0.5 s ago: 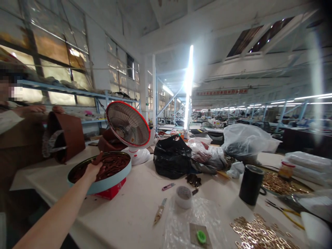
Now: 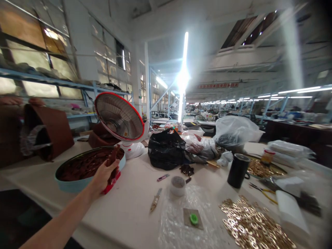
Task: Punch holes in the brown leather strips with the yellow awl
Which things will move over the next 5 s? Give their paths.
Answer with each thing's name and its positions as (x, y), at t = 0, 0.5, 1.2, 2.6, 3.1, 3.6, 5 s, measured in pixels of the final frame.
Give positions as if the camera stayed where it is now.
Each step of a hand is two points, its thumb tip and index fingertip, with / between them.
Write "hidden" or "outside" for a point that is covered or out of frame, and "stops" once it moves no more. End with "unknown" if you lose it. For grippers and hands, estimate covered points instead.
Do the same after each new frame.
yellow awl: hidden outside outside (247, 244) (244, 242) (242, 240) outside
bunch of brown leather strips: (113, 157) (145, 196) outside outside outside outside (206, 236)
left hand: (119, 160)/(117, 163) (148, 201)/(144, 202) outside outside/(198, 248) outside outside (225, 246)/(217, 248)

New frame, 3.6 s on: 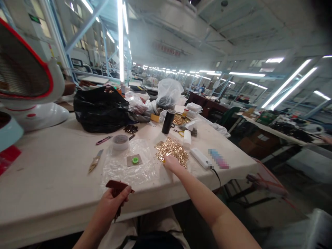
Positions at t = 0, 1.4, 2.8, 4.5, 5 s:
yellow awl: (164, 162) (159, 177) (155, 182) (213, 179) (197, 176)
bunch of brown leather strips: (118, 190) (140, 168) (138, 176) hidden (172, 164)
small gold metal buckle: hidden (150, 169) hidden (207, 174) (191, 171)
left hand: (132, 185)/(130, 191) (151, 167)/(147, 171) (150, 171)/(144, 180) unknown
right hand: (163, 163)/(165, 162) (156, 175)/(154, 175) (150, 178)/(148, 184) (207, 178)/(209, 181) (192, 174)/(192, 178)

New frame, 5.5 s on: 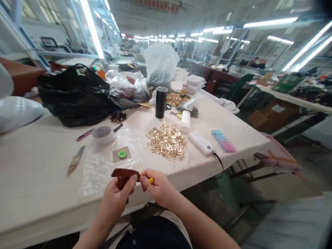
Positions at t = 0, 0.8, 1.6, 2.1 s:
yellow awl: (151, 181) (123, 192) (133, 185) (134, 179)
bunch of brown leather strips: (124, 176) (90, 186) (112, 184) (122, 177)
small gold metal buckle: (152, 178) (107, 189) hidden hidden
left hand: (137, 176)/(133, 185) (102, 183)/(103, 191) (118, 190)/(116, 196) (122, 185)/(123, 185)
right hand: (140, 179)/(142, 187) (107, 195)/(108, 189) (118, 190)/(122, 187) (122, 177)/(126, 180)

